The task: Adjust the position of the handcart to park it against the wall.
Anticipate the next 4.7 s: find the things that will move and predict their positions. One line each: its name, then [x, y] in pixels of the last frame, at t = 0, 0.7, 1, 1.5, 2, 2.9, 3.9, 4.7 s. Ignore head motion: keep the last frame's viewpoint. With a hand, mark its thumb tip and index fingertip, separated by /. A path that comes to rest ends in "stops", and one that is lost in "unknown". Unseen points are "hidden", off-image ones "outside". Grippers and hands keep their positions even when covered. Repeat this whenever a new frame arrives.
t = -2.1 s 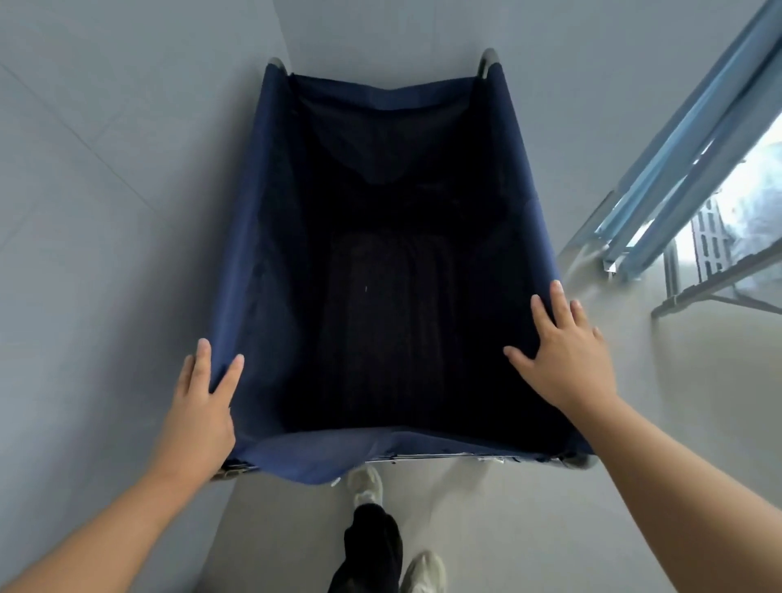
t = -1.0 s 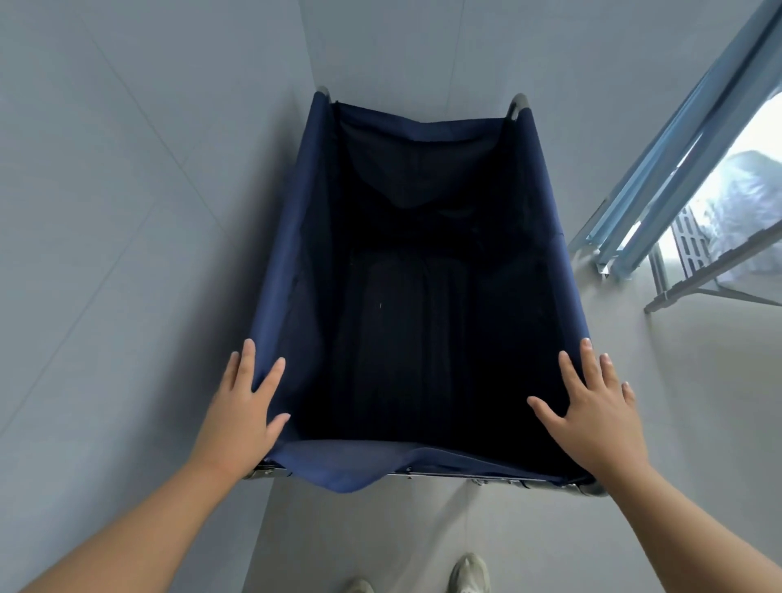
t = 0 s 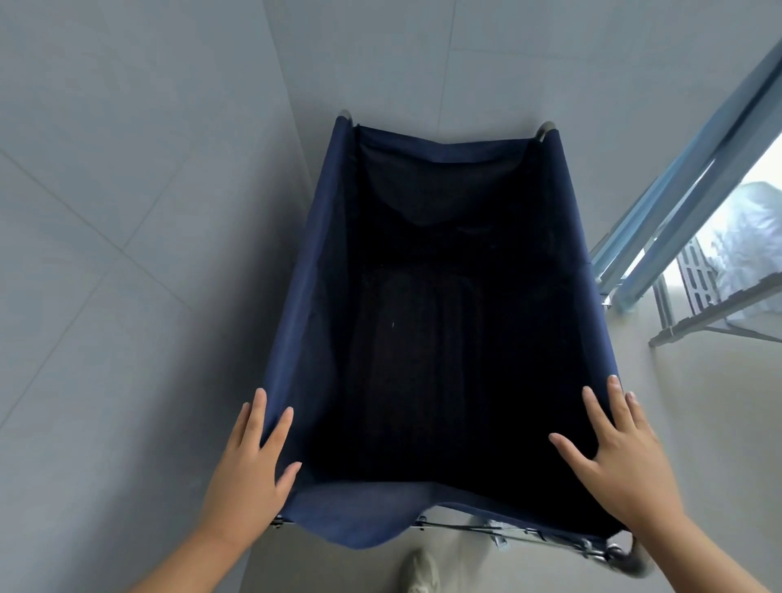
navy blue fabric handcart: [437, 324] [433, 266] [414, 262] [392, 271] [382, 267] [371, 255] [362, 254] [331, 276]
left hand: [297, 482]/[288, 420] [289, 514]/[289, 443] [282, 444]/[293, 449] [282, 506]/[273, 463] [265, 536]/[263, 463] [231, 459]/[220, 397] [232, 435]/[217, 377] [232, 423]/[209, 371]
right hand: [556, 435]/[589, 391] [251, 273]/[283, 238] [235, 286]/[275, 246] [211, 305]/[251, 261] [199, 298]/[238, 256] [183, 271]/[223, 233] [186, 250]/[230, 220] [186, 282]/[225, 249]

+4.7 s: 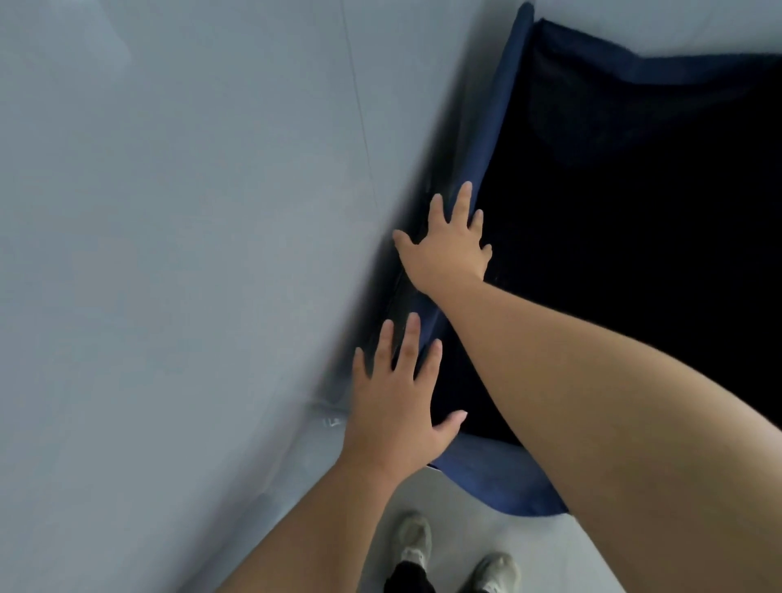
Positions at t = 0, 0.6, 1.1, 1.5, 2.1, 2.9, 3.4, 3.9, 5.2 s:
navy blue fabric handcart: [623, 251] [660, 304] [662, 351] [655, 378] [671, 385] [666, 374] [665, 369] [665, 364] [674, 304]
right hand: [399, 231]/[440, 194] [598, 359]/[648, 317] outside outside outside outside outside outside outside

